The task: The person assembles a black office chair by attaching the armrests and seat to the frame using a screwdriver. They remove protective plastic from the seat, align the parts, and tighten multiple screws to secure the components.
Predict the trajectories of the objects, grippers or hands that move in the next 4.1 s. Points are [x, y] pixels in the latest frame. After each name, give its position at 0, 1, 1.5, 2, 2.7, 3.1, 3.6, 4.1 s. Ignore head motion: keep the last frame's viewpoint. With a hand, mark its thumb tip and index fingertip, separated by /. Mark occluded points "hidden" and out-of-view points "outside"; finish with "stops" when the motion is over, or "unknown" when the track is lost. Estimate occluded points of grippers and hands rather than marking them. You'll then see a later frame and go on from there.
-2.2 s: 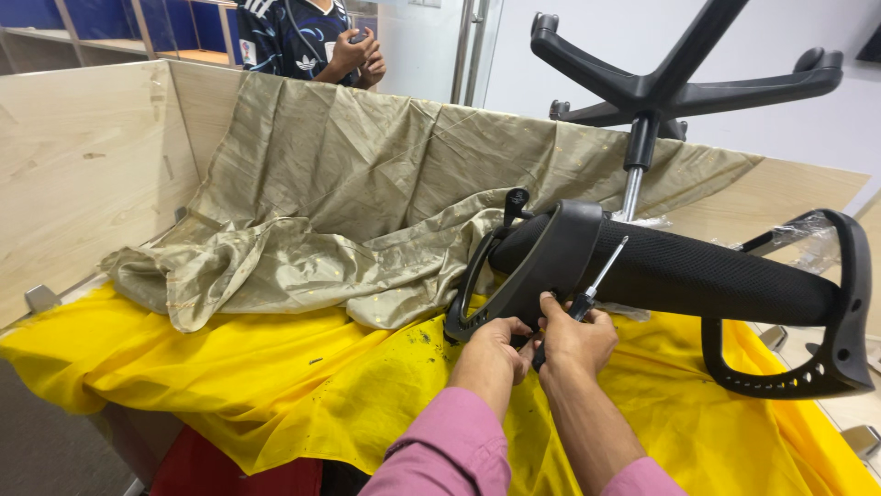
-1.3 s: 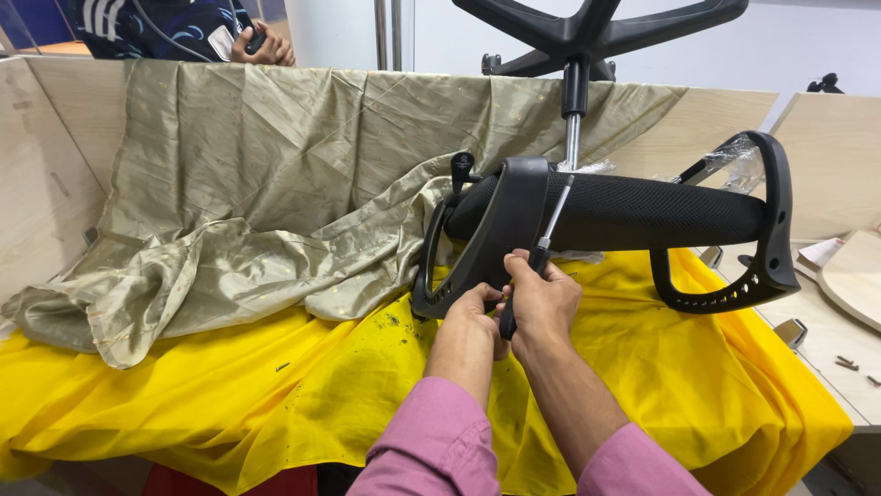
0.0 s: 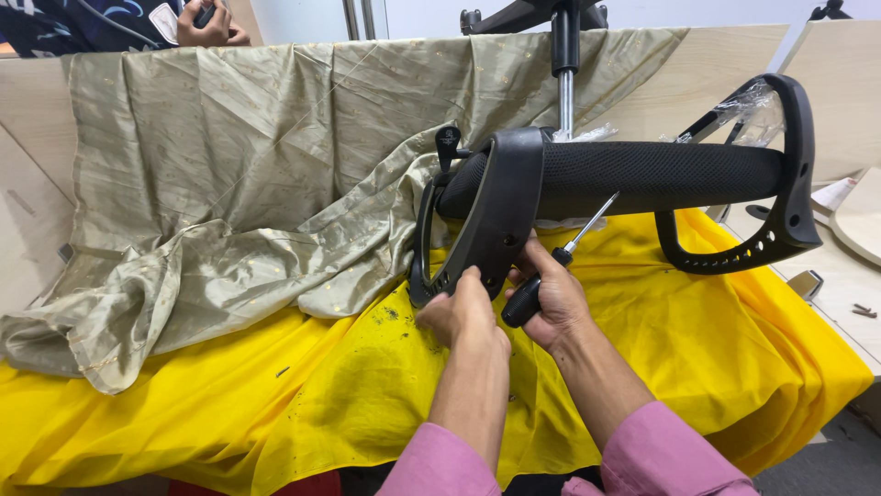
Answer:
black-handled screwdriver: [562, 258] [589, 280] [519, 402] [531, 448] outside outside outside outside
black office chair with armrests and wheeled base: [592, 176] [610, 184] [438, 308] stops
small metal screws: hidden [515, 408] hidden hidden hidden hidden hidden outside
left hand: [477, 267]/[459, 295] [500, 255]/[496, 266] [453, 368]/[456, 380] [445, 434]/[449, 449] outside outside outside outside
right hand: [531, 236]/[517, 243] [561, 263]/[544, 267] [498, 415]/[510, 421] [510, 448]/[521, 458] outside outside outside outside

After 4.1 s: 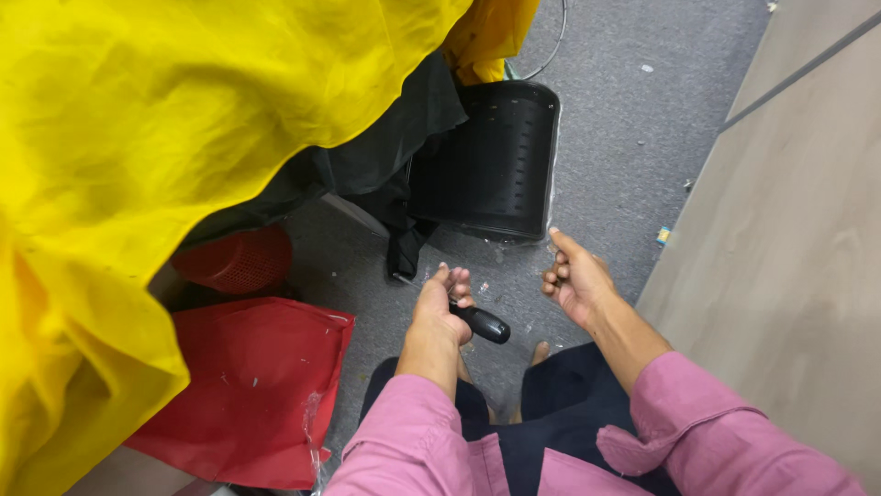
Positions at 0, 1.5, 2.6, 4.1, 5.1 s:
black-handled screwdriver: [457, 310] [575, 179] [599, 46] outside hidden
black perforated chair backrest: [485, 158] [559, 129] outside hidden outside
small metal screws: [557, 277] [665, 188] hidden hidden hidden
left hand: [442, 262]/[455, 271] [571, 128]/[562, 145] outside unknown
right hand: [553, 232]/[561, 256] [675, 170]/[669, 180] outside unknown

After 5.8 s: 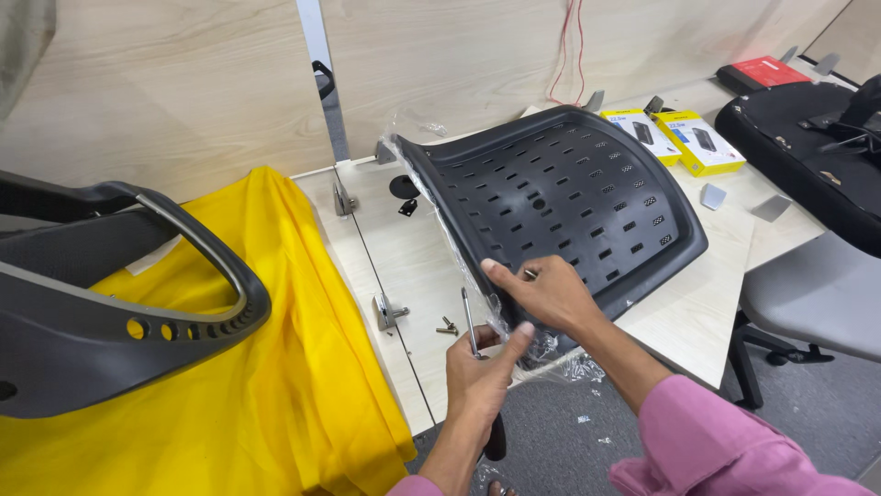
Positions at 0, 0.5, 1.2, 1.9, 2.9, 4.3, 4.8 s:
black-handled screwdriver: [480, 369] [474, 374] [472, 358] [468, 353] [404, 381] [392, 406] [365, 423]
black perforated chair backrest: [551, 214] [552, 222] [557, 224] [540, 231] stops
small metal screws: [530, 273] [584, 361] [560, 379] [537, 395] [467, 384] [421, 355] [421, 355]
left hand: [523, 327]/[507, 340] [509, 344]/[507, 346] [518, 325]/[506, 343] [502, 342]/[504, 341] [423, 334]/[434, 348] [385, 377]/[412, 380] [360, 383]/[392, 387]
right hand: [487, 272]/[522, 305] [548, 335]/[567, 351] [504, 371]/[504, 377] [540, 381]/[509, 376] [474, 372]/[465, 371] [405, 421]/[425, 407] [364, 458]/[390, 444]

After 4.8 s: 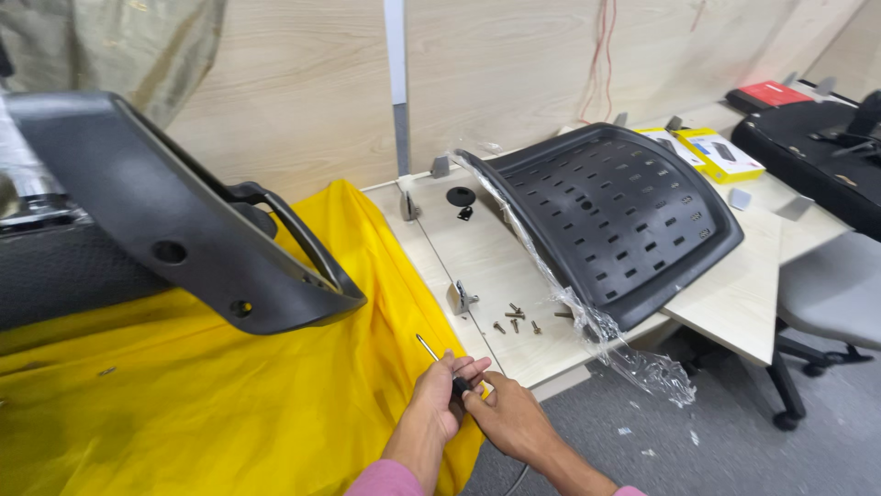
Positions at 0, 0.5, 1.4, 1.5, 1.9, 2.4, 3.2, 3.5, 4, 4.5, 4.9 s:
black-handled screwdriver: [457, 382] [352, 291] [115, 162] [105, 230] [134, 199] [221, 280] [276, 305] [271, 282] [269, 275] [275, 262] [265, 272]
black office chair with armrests and wheeled base: [103, 241] [103, 241] outside outside outside outside outside outside outside [60, 313] [66, 325]
left hand: [447, 352]/[472, 358] [256, 307]/[271, 312] outside/[102, 206] outside/[101, 203] outside/[59, 228] outside outside outside outside [43, 132]/[57, 155] outside
right hand: [468, 400]/[483, 395] [321, 327]/[358, 344] [24, 200]/[137, 252] outside/[123, 282] [38, 261]/[156, 276] [137, 311]/[228, 354] [224, 290]/[247, 341] [215, 298]/[240, 324] [209, 294]/[239, 325] [235, 275]/[246, 302] [209, 285]/[219, 298]

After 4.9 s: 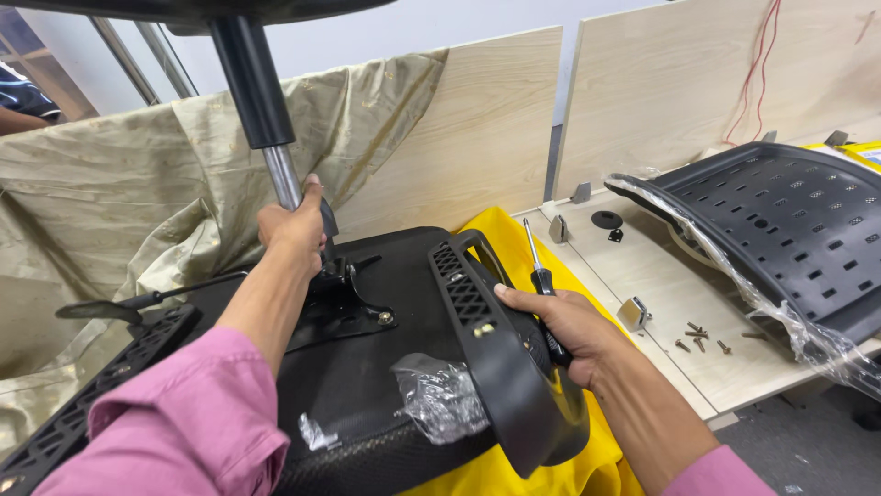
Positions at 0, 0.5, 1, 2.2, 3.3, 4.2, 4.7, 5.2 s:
black-handled screwdriver: [542, 282] [519, 278] [496, 251] [481, 210] [470, 189] [470, 118] [424, 148] [425, 151]
black office chair with armrests and wheeled base: [324, 338] [328, 333] [332, 334] [328, 318] [324, 311] [325, 282] [321, 293] [321, 291]
left hand: [317, 175]/[315, 217] [291, 187]/[296, 222] [298, 192]/[307, 225] [287, 187]/[299, 215] [304, 193]/[311, 229] [254, 154]/[267, 214] [268, 160]/[281, 211] [273, 161]/[280, 215]
right hand: [501, 293]/[494, 307] [484, 281]/[482, 312] [456, 304]/[496, 286] [458, 236]/[485, 242] [470, 125]/[486, 118] outside/[491, 43] [413, 53]/[414, 90] [416, 52]/[417, 93]

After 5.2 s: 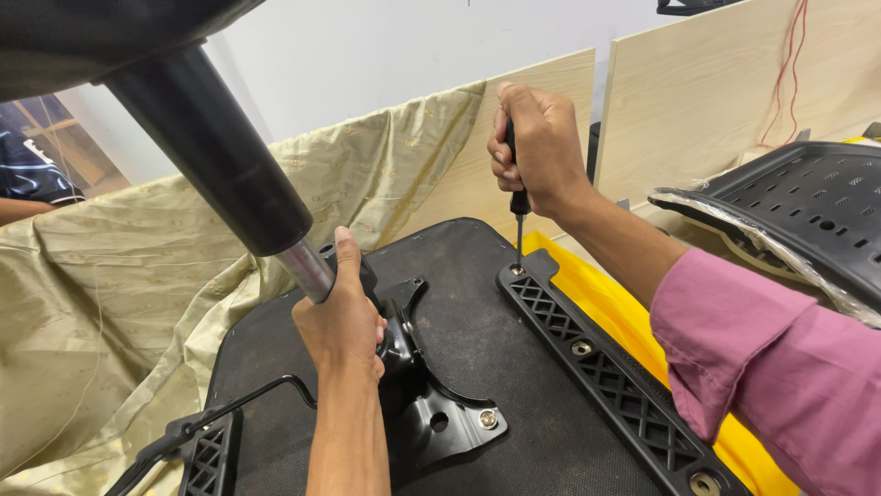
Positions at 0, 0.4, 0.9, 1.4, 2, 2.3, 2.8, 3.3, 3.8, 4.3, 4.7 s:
black-handled screwdriver: [519, 196] [493, 208] [537, 213] [628, 262] [571, 310] [589, 314] [679, 296] [679, 413] [694, 415] stops
black office chair with armrests and wheeled base: [420, 379] [417, 383] [421, 384] [425, 383] [424, 381] [437, 374] [429, 377] [477, 361] [485, 367] [471, 360] [461, 367]
left hand: [344, 230]/[359, 293] [352, 233]/[363, 299] [361, 240]/[373, 300] [371, 248]/[384, 307] [356, 244]/[373, 301] [351, 238]/[367, 307] [360, 242]/[376, 294] [361, 237]/[370, 281] [376, 248]/[390, 285] [355, 262]/[360, 287] [334, 281]/[330, 307]
right hand: [504, 84]/[506, 130] [458, 144]/[468, 134] [528, 102]/[535, 151] [733, 177]/[692, 211] [572, 290]/[599, 317] [598, 295]/[610, 323] [678, 302]/[715, 354] [670, 423]/[687, 478] [674, 415]/[695, 475] [673, 415]/[680, 464] [667, 411]/[687, 462]

